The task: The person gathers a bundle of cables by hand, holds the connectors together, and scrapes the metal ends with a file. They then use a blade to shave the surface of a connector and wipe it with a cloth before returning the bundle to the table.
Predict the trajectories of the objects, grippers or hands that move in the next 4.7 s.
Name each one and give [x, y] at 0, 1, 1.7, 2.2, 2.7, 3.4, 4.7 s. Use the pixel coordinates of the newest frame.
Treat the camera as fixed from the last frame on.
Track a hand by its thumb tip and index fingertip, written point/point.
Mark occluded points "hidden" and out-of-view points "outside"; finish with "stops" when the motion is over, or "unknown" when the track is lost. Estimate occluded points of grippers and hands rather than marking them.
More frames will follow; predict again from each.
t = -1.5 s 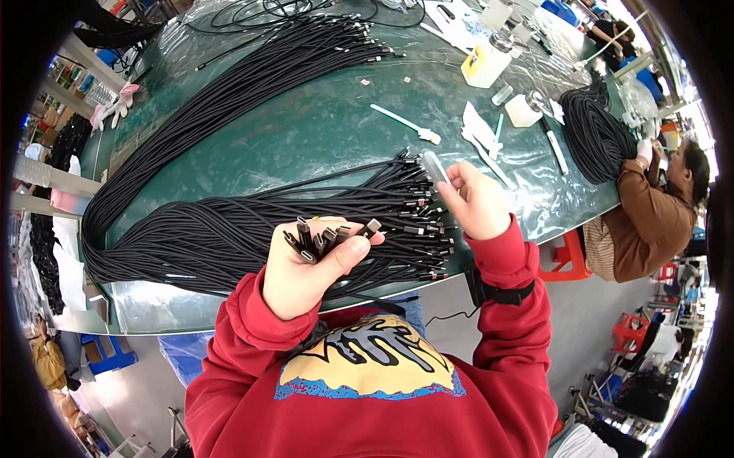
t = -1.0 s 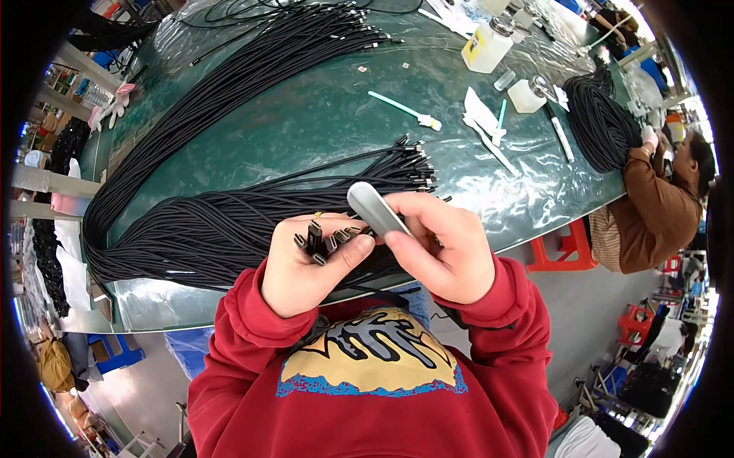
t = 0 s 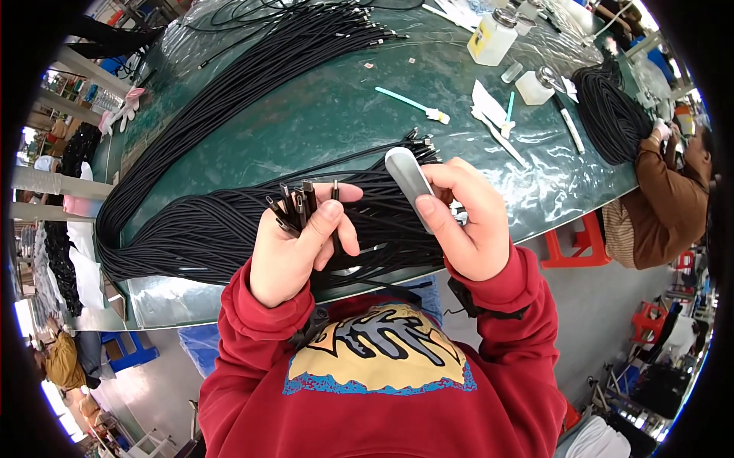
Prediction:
bunch of black USB cables: [298, 210] [294, 210] [307, 198] [310, 216] [320, 218] [329, 234] [313, 226]
flat grey file: [411, 185] [385, 192] [428, 187] [405, 210] [400, 223] [389, 186] [413, 222]
left hand: [337, 202]/[356, 202] [324, 206]/[358, 211] [328, 195]/[356, 189] [355, 210]/[358, 211] [356, 223]/[364, 221] [364, 245]/[375, 249] [373, 234]/[370, 213]
right hand: [421, 203]/[416, 176] [405, 208]/[388, 181] [434, 194]/[424, 166] [409, 216]/[400, 184] [401, 227]/[393, 198] [386, 183]/[377, 167] [423, 219]/[411, 197]

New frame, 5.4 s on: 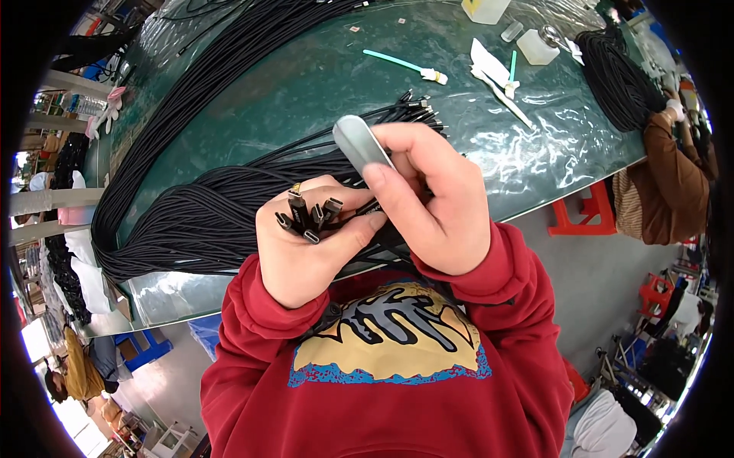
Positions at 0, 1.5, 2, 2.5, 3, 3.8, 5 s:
bunch of black USB cables: [313, 218] [301, 211] [309, 185] [254, 181] [269, 170] [293, 219] [284, 209]
flat grey file: [367, 155] [407, 185] [403, 175] [457, 146] [445, 156] [384, 207] [412, 172]
left hand: [373, 223]/[371, 201] [359, 200]/[359, 194] [354, 182]/[362, 188] [293, 152]/[303, 128] [289, 161]/[308, 162] [338, 209]/[353, 204] [357, 217]/[365, 198]
right hand: [377, 161]/[369, 131] [405, 207]/[398, 165] [405, 200]/[397, 160] [428, 167]/[433, 154] [417, 175]/[417, 164] [398, 211]/[375, 169] [417, 168]/[401, 140]

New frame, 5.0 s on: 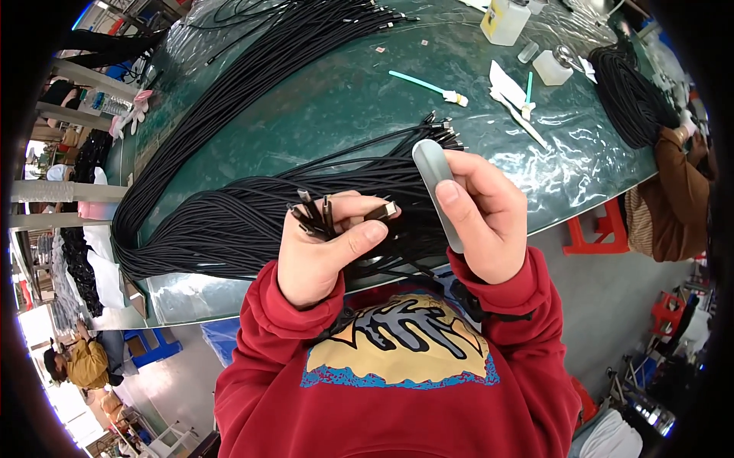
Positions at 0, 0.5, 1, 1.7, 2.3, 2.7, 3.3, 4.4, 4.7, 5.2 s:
bunch of black USB cables: [319, 221] [315, 226] [327, 228] [326, 225] [381, 279] [358, 216] [301, 212] [313, 228] [317, 231] [320, 233]
flat grey file: [439, 192] [414, 217] [416, 184] [391, 178] [401, 134] [478, 131] stops
craft knife with white wrapped handle: [520, 119] [520, 119] [520, 119] [520, 119] [520, 119] [520, 119] [520, 95] [455, 211] [455, 227] [459, 228]
left hand: [386, 231]/[394, 214] [388, 232]/[387, 208] [399, 237]/[398, 217] [386, 229]/[386, 214] [398, 231]/[409, 212] [400, 223]/[412, 208] [358, 205]/[364, 187] [380, 214]/[375, 194] [381, 217]/[374, 196] [383, 221]/[376, 200]
right hand: [442, 189]/[428, 161] [427, 226]/[411, 191] [416, 180]/[405, 144] [400, 195]/[387, 158] [413, 152]/[410, 132] [496, 139]/[498, 132] [515, 92]/[519, 96] [441, 223]/[425, 204] [410, 231]/[409, 214] [410, 227]/[405, 216]

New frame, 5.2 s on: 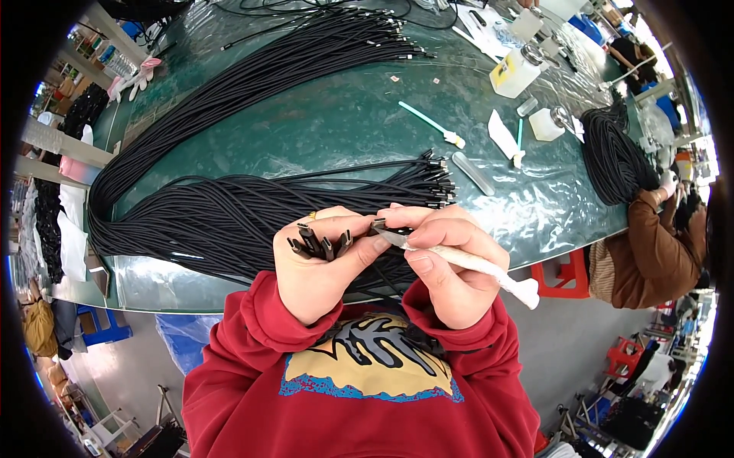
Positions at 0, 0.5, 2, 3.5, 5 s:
bunch of black USB cables: [322, 245] [322, 247] [312, 241] [320, 224] [346, 213]
flat grey file: [474, 174] [474, 174] [474, 174] [474, 174] [445, 212]
craft knife with white wrapped handle: [461, 259] [470, 271] [524, 259] [539, 233] [506, 233]
left hand: [383, 243]/[382, 223] [384, 244]/[381, 228] [363, 228]/[376, 211] [368, 218]/[384, 218] [380, 222]/[389, 218]
right hand: [415, 252]/[412, 242] [415, 251]/[415, 243] [415, 242]/[411, 232] [442, 202]/[435, 194] [448, 222]/[467, 213]

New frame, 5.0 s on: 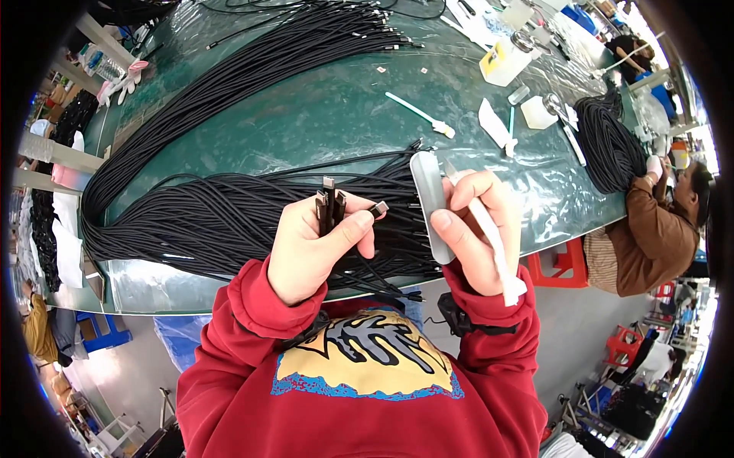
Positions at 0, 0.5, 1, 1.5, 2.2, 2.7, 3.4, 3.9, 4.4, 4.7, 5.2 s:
bunch of black USB cables: [330, 208] [336, 227] [336, 228] [320, 221] [341, 233] [325, 229] [331, 244] [324, 215] [321, 198] [322, 196] [322, 179]
flat grey file: [432, 204] [385, 210] [385, 196] [425, 196] [369, 176] [391, 165] [407, 166] [400, 196] [429, 197] [432, 195] [438, 201]
craft knife with white wrapped handle: [484, 227] [440, 237] [438, 233] [481, 230] [432, 209] [445, 196] [460, 204] [457, 229] [474, 227] [481, 227] [485, 233]
left hand: [365, 216]/[375, 211] [368, 239]/[373, 232] [374, 242]/[381, 237] [354, 221]/[359, 244] [370, 237]/[366, 265] [368, 232]/[376, 237] [375, 247]/[384, 227] [353, 214]/[362, 248] [343, 193]/[366, 218] [347, 191]/[378, 182] [332, 180]/[350, 160]
right hand: [436, 214]/[456, 204] [391, 229]/[410, 221] [391, 213]/[412, 210] [428, 210]/[453, 206] [378, 188]/[403, 183] [392, 175]/[419, 173] [406, 175]/[435, 173] [401, 211]/[435, 209] [429, 214]/[457, 214] [436, 211]/[464, 213] [439, 214]/[467, 216]

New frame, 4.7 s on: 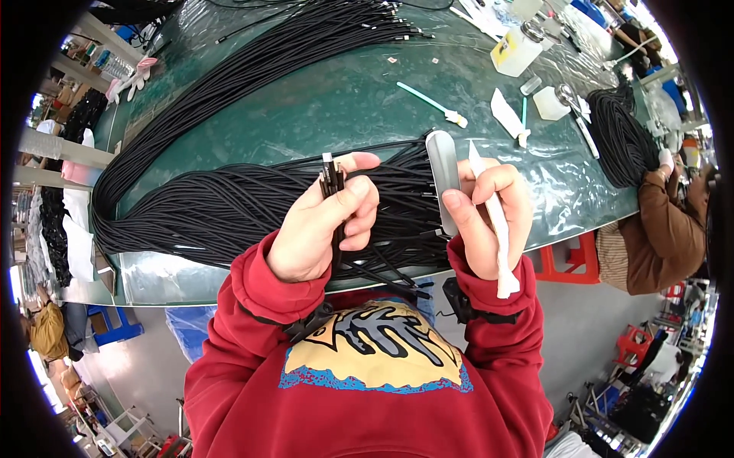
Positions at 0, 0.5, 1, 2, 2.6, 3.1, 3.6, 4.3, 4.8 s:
bunch of black USB cables: [333, 183] [333, 166] [346, 181] [331, 211] [348, 208] [335, 217] [337, 214] [333, 219] [373, 251]
flat grey file: [445, 181] [449, 187] [437, 191] [380, 153] [420, 164] [392, 197] [387, 187] [398, 145] [390, 148]
craft knife with white wrapped handle: [494, 215] [499, 221] [490, 221] [443, 190] [479, 200] [453, 234] [449, 225] [458, 179] [447, 171]
left hand: [358, 178]/[390, 169] [343, 167]/[362, 148] [356, 182]/[375, 175] [374, 212]/[383, 219] [376, 220]/[390, 230] [380, 224]/[391, 212] [383, 222]/[393, 216] [388, 227]/[392, 217] [393, 227]/[400, 211]
right hand: [449, 199]/[477, 200] [452, 201]/[480, 203] [442, 206]/[469, 206] [388, 171]/[411, 168] [426, 176]/[454, 175] [404, 211]/[431, 212] [400, 198]/[431, 195] [403, 158]/[434, 156] [395, 156]/[419, 151]

